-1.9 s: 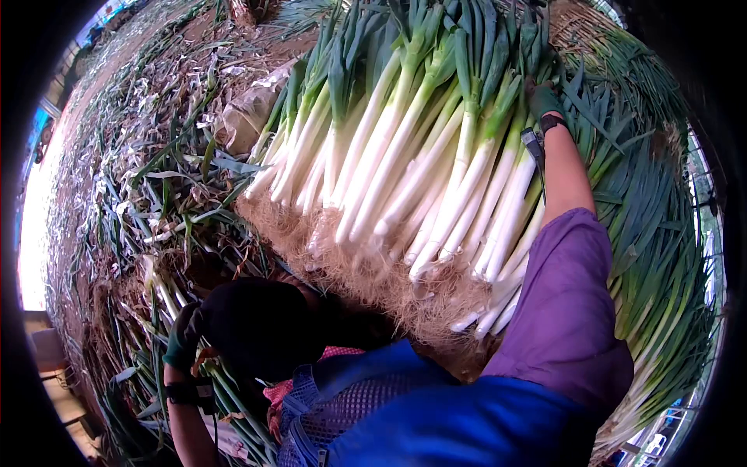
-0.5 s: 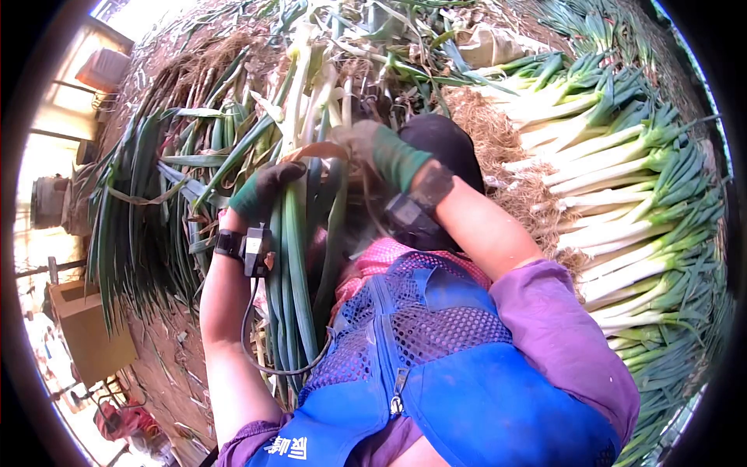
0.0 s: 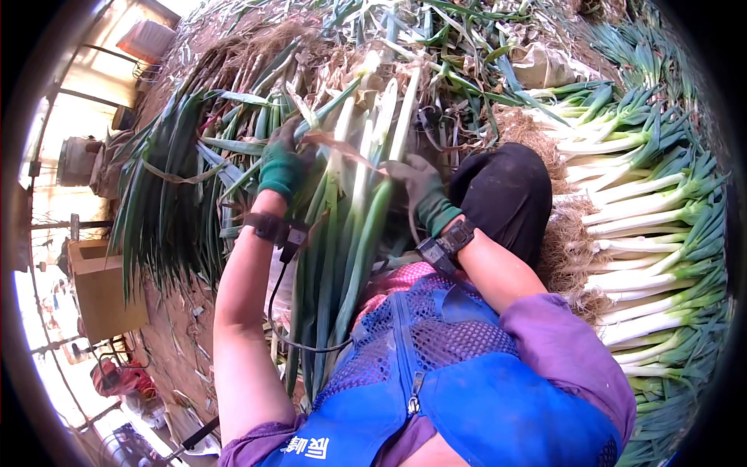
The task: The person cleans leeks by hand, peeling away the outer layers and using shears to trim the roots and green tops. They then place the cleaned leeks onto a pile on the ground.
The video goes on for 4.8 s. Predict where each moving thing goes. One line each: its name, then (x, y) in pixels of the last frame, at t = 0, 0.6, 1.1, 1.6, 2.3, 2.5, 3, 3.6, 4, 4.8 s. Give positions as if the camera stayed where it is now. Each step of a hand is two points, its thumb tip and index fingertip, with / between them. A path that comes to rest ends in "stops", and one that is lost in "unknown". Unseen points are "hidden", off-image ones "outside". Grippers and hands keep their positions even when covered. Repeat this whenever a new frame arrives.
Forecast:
bunch of long white leeks: (360, 187) (372, 196) (383, 186) (373, 176) (371, 189) (366, 200) (379, 171) (357, 162) (365, 180) (353, 235)
dry brown leaf strip: (338, 145) (339, 139) (386, 125) (367, 132) (372, 57) (457, 47) hidden hidden hidden hidden
peeled outer leek layers: hidden hidden hidden hidden hidden hidden hidden (420, 87) (436, 98) (551, 52)
left hand: (311, 150)/(297, 124) (299, 137)/(301, 141) (374, 168)/(356, 160) (359, 193)/(368, 160) (332, 39)/(335, 17) (296, 48)/(286, 59) (380, 171)/(383, 169) (366, 167)/(370, 153) (376, 206)/(384, 174) (353, 293)/(366, 251)
right hand: (390, 164)/(386, 161) (399, 145)/(392, 149) (418, 139)/(411, 134) (401, 142)/(382, 136) (401, 135)/(376, 135) (393, 149)/(376, 146) (393, 136)/(388, 136) (354, 207)/(357, 188) (414, 69)/outside outside

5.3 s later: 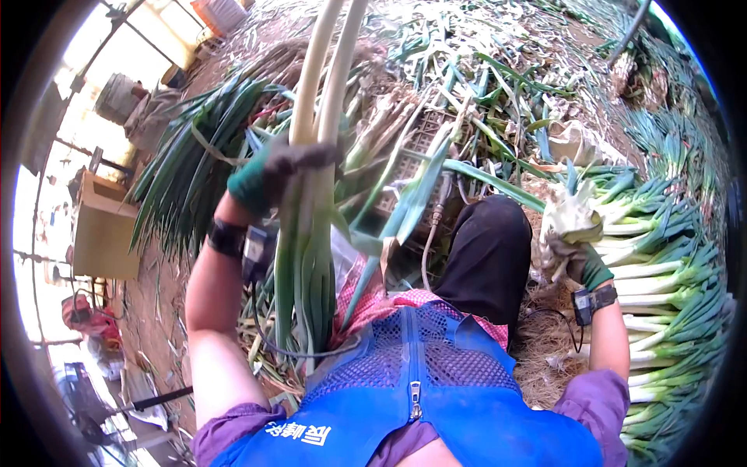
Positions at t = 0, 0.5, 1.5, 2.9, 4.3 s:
bunch of long white leeks: (309, 163) (233, 135) (287, 105) (613, 424) (613, 396)
metal nozzle tool with hose: (445, 187) (445, 187) hidden hidden (438, 208)
left hand: (326, 152)/(337, 149) (219, 53)/(225, 47) (322, 85)/(322, 77) (470, 176)/(474, 170) (443, 206)/(455, 193)
right hand: (561, 242)/(555, 236) outside (419, 134)/(381, 79) (626, 417)/(628, 432) (519, 400)/(520, 403)

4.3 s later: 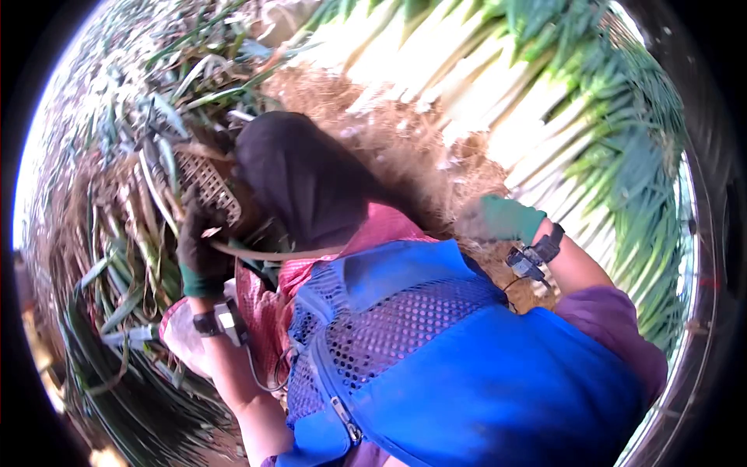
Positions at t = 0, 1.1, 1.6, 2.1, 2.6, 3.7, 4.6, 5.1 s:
metal nozzle tool with hose: (196, 216) (176, 178) (176, 176) (189, 183) (236, 218) (221, 238) (236, 257) (205, 229)
leek with loose outer skin: hidden (140, 240) (159, 231) (82, 300) (215, 262) (223, 259) (216, 265) (216, 261)
left hand: (199, 209)/(199, 185) (167, 248)/(154, 249) (169, 253)/(161, 250) (79, 278)/(80, 272) (206, 255)/(187, 250) (203, 251)/(214, 254) (205, 256)/(210, 251) (215, 259)/(214, 248)
right hand: (459, 224)/(465, 223) (189, 195)/(199, 189) (190, 195)/(193, 186) (199, 205)/(211, 194) (263, 245)/(272, 232) (239, 250)/(244, 225) (278, 273)/(277, 250) (223, 243)/(226, 218)

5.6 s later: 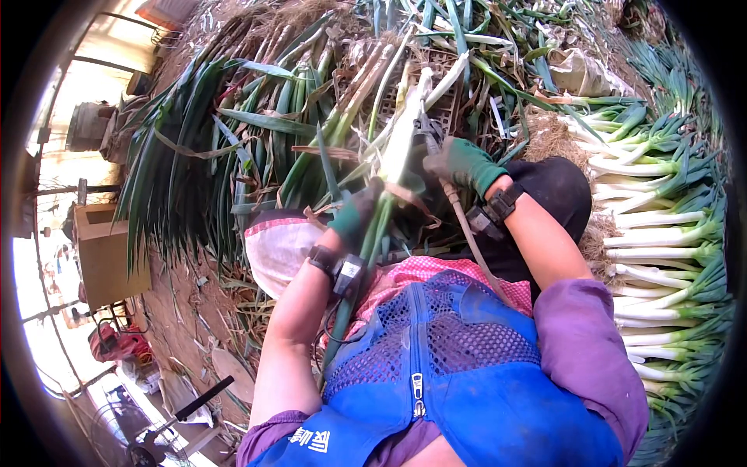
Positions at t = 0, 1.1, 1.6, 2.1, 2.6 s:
metal nozzle tool with hose: (431, 140) (421, 158) (424, 146) (432, 173) (436, 191)
unpeeled leek with brown roots: (336, 123) (334, 117) (271, 98) (355, 147) (360, 167)
left hand: (391, 200)/(391, 187) (335, 140)/(320, 126) (273, 109)/(267, 103) (393, 164)/(380, 174) (368, 179)/(379, 171)
right hand: (430, 163)/(443, 166) (420, 186)/(439, 175) (421, 172)/(438, 161) (434, 204)/(444, 192) (439, 227)/(448, 223)

